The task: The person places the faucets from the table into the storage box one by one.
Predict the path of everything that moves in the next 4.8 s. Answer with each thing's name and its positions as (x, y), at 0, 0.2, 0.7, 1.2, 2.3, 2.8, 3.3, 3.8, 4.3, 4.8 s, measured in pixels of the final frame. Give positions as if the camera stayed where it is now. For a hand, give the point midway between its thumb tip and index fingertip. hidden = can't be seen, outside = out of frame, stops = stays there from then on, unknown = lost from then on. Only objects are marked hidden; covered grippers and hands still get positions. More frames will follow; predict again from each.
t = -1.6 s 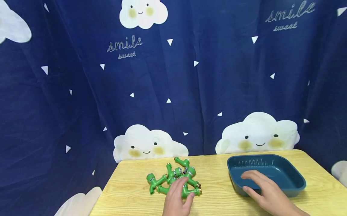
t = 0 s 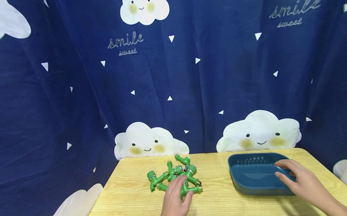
right hand: (273, 170) (277, 169) (287, 168) (293, 168) (299, 162) (301, 166) (299, 169) stops

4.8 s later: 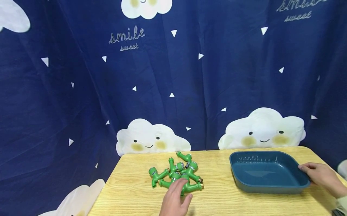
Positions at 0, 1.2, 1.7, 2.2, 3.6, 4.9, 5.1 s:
dark blue plastic storage box: (269, 172) (261, 172) (258, 173) (252, 174) (243, 175) (235, 177) (235, 177)
right hand: (301, 167) (292, 167) (287, 168) (282, 170) (272, 171) (263, 174) (264, 175)

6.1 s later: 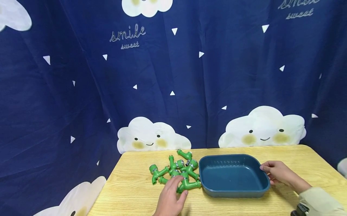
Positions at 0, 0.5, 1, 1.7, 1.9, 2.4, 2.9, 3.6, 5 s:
dark blue plastic storage box: (234, 175) (234, 175) (233, 176) (227, 175) (226, 176) stops
left hand: (186, 184) (186, 184) (188, 184) (187, 184) (186, 185) (185, 184) (184, 184) (184, 183) (179, 181)
right hand: (262, 168) (262, 169) (261, 169) (255, 169) (254, 169) (252, 169) stops

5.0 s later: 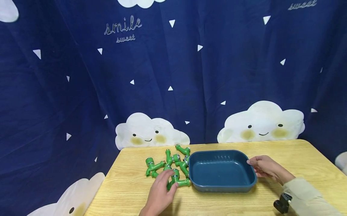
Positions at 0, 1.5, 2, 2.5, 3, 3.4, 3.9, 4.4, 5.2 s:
left hand: (178, 177) (180, 174) (182, 174) (183, 176) (185, 174) (187, 178) (187, 178) (187, 181) (190, 182)

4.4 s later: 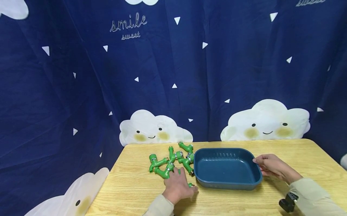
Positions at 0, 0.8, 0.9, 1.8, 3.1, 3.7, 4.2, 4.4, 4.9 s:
green plastic faucet: (187, 182) (187, 182) (187, 182) (186, 180) (184, 174) (184, 170) (187, 170) (187, 170) (191, 169)
left hand: (190, 178) (193, 179) (192, 179) (192, 180) (192, 172) (193, 169) (196, 168) (196, 169) (201, 169)

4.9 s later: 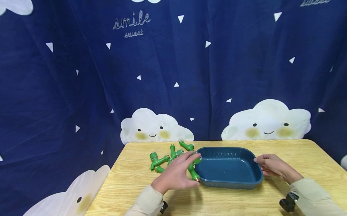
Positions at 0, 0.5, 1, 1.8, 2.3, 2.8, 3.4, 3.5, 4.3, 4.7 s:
green plastic faucet: (193, 168) (199, 165) (199, 165) (203, 166) (208, 164) (215, 162) (222, 163) (222, 163) (226, 161) (228, 160)
left hand: (202, 168) (208, 165) (208, 166) (213, 166) (217, 164) (224, 162) (231, 164) (231, 163) (233, 162) (235, 164)

